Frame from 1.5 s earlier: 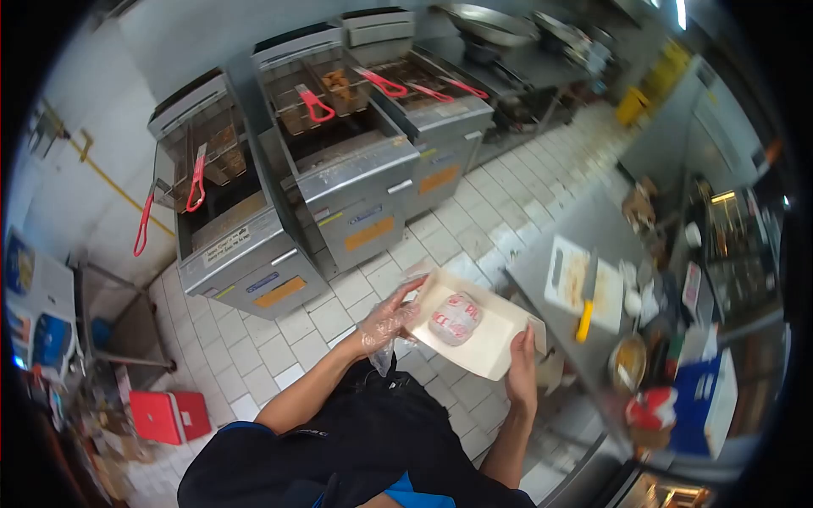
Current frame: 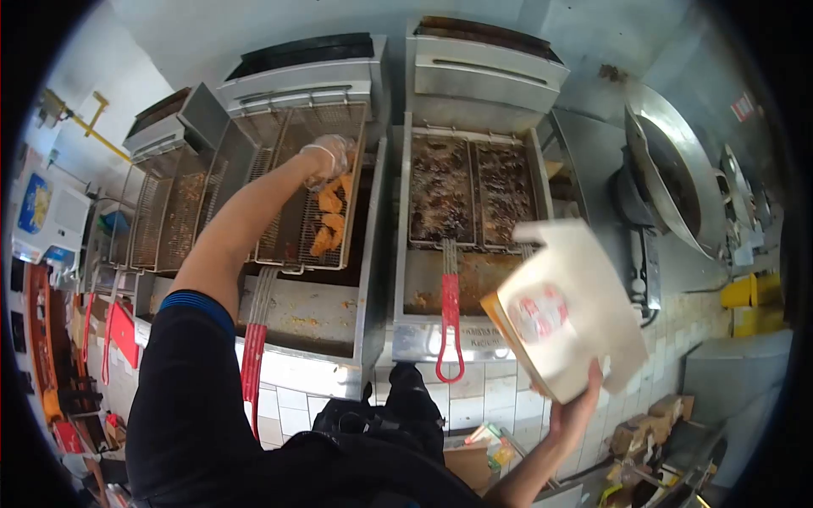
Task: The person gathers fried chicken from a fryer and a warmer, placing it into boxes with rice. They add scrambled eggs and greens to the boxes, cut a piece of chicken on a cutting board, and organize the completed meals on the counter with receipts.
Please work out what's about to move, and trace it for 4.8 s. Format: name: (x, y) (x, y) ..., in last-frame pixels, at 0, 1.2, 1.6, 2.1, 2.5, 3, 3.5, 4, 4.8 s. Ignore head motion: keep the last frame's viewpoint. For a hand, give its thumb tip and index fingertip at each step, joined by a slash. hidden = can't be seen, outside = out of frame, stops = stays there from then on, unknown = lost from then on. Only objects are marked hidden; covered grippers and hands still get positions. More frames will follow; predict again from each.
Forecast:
paper meal box with wrapped rice: (559, 317) (539, 303) (544, 291) (556, 290) (456, 262) (252, 376) outside outside outside
handful of fried chicken pieces: (340, 165) (547, 319) stops
handful of fried chicken pieces: hidden (354, 163) (343, 177) (318, 137) (481, 274) outside stops
left hand: (314, 170)/(332, 160) (332, 169)/(337, 145) (346, 162)/(342, 167) (332, 120)/(322, 129) (453, 318)/(445, 264) (150, 464)/(116, 398) outside outside outside
right hand: (601, 358)/(590, 340) (583, 344)/(572, 321) (584, 325)/(563, 310) (597, 329)/(583, 312) (491, 302)/(482, 263) (329, 413)/(320, 360) (181, 493)/(178, 479) outside/(152, 504) outside

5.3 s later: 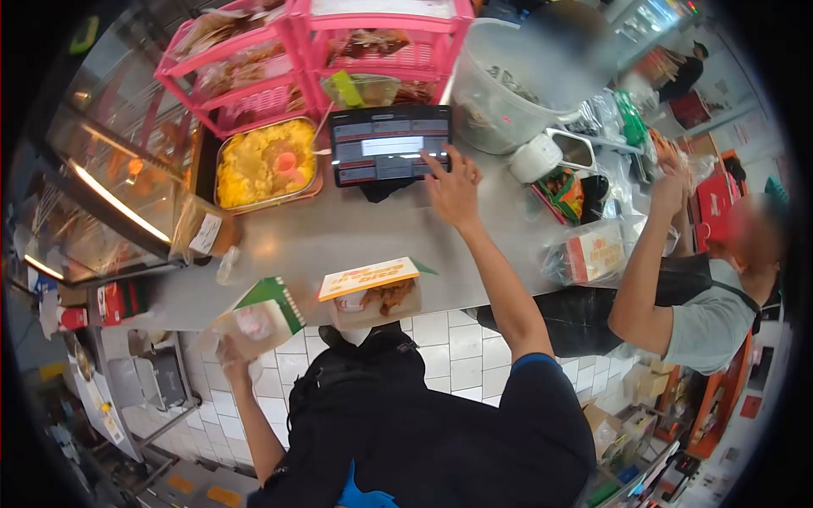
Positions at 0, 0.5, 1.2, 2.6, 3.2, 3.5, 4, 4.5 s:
paper meal box with wrapped rice: (254, 324) (216, 410) (191, 498) outside outside outside stops

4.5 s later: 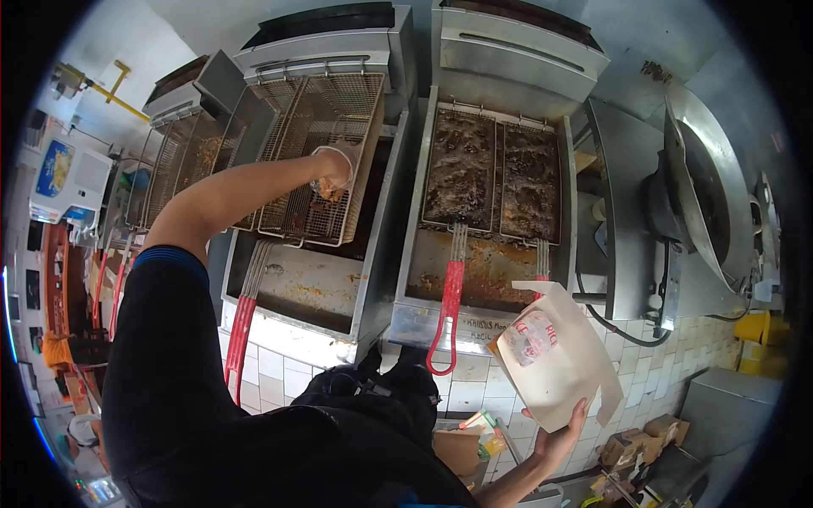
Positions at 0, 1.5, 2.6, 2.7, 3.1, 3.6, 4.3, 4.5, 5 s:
paper meal box with wrapped rice: (555, 356) (145, 430) (168, 487) (167, 488) (177, 500) stops
handful of fried chicken pieces: (330, 185) hidden (172, 495) stops
left hand: (335, 177)/(341, 161) (133, 467)/(129, 455) (175, 501)/(172, 507) (174, 500)/(172, 506) (182, 506)/outside (185, 498)/(191, 506) outside outside outside
right hand: (590, 399)/(586, 382) (150, 441)/(156, 443) (149, 478)/(158, 478) (148, 480)/(156, 481) (145, 472)/(143, 470) (150, 474)/(150, 469) outside outside unknown

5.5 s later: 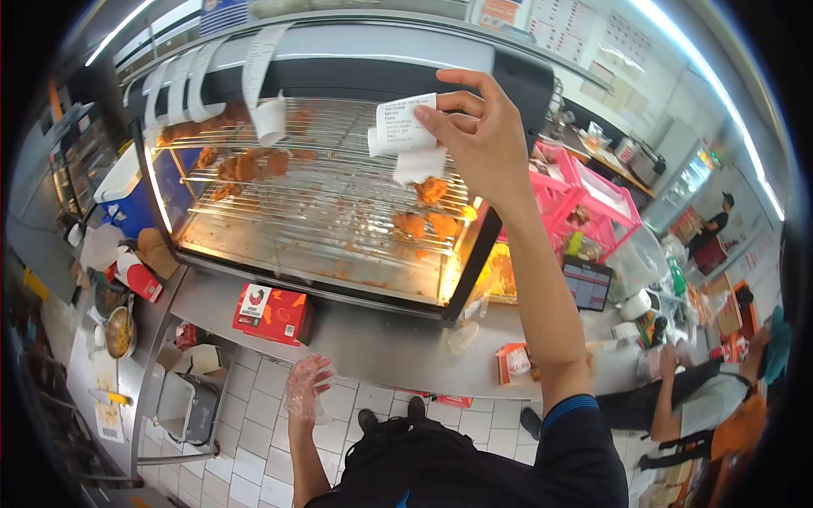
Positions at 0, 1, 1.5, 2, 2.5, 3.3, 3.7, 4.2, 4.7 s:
white paper receipt: (406, 127) (643, 288) (602, 374) (603, 368) (609, 378) (601, 375) stops
left hand: (312, 361)/(317, 353) (550, 382)/(547, 366) (613, 390)/(608, 384) (602, 351)/(602, 344) (615, 375)/(623, 364) (598, 378)/(600, 366) stops
right hand: (424, 110)/(446, 80) (653, 296)/(662, 267) (610, 374)/(615, 367) (611, 371)/(614, 366) (609, 383)/(612, 370) (603, 336)/(610, 323) (601, 341)/(607, 327) stops

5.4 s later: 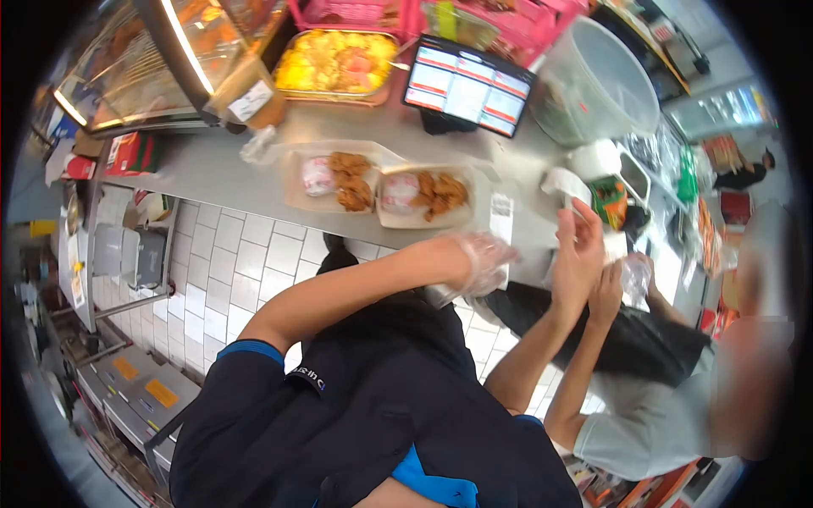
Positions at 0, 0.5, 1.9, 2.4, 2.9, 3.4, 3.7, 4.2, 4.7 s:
pink plastic scoop: (362, 66) (356, 66) (341, 79) (434, 95) (446, 219) (449, 114) (347, 43) (341, 79) (366, 75)
portion of scrambled egg: hidden hidden (341, 80) (440, 95) (420, 218) stops
portion of scrambled egg: hidden hidden hidden hidden hidden hidden hidden (323, 77) (352, 66)
left hand: (491, 267)/(503, 250) (269, 100)/(283, 101) (318, 91)/(331, 103) (315, 89)/(325, 98) stops
right hand: (560, 208)/(569, 198) (359, 71)/(374, 67) (342, 66)/(346, 70) (426, 100)/(419, 103) (424, 236)/(432, 222) (414, 122)/(419, 116) (333, 44)/(333, 47) (330, 78)/(331, 79) (358, 62)/(356, 64)

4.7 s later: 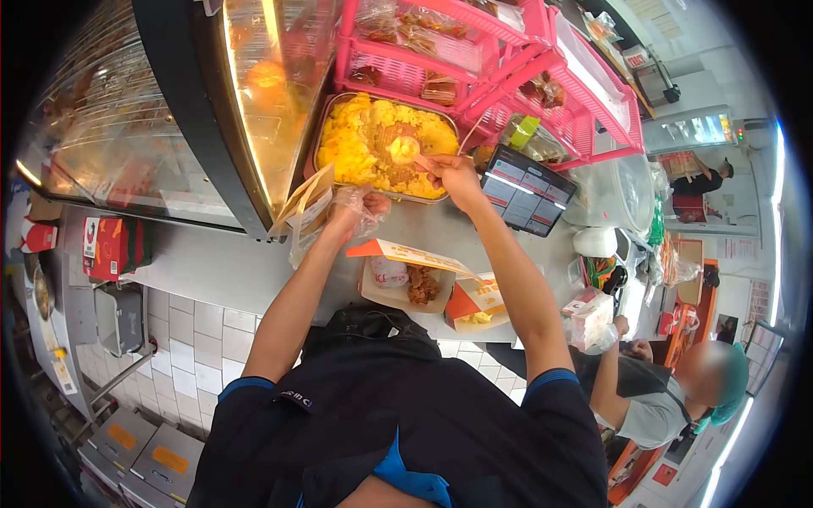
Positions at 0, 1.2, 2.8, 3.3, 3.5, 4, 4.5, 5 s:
pink plastic scoop: (406, 151) (400, 288) (406, 141) stops
portion of scrambled egg: (404, 149) (396, 296) (402, 294) stops
left hand: (370, 181)/(379, 192) (365, 275)/(355, 269) (341, 297)/(326, 291) unknown
right hand: (427, 160)/(420, 158) (429, 321)/(422, 305) (660, 260)/(659, 254) unknown

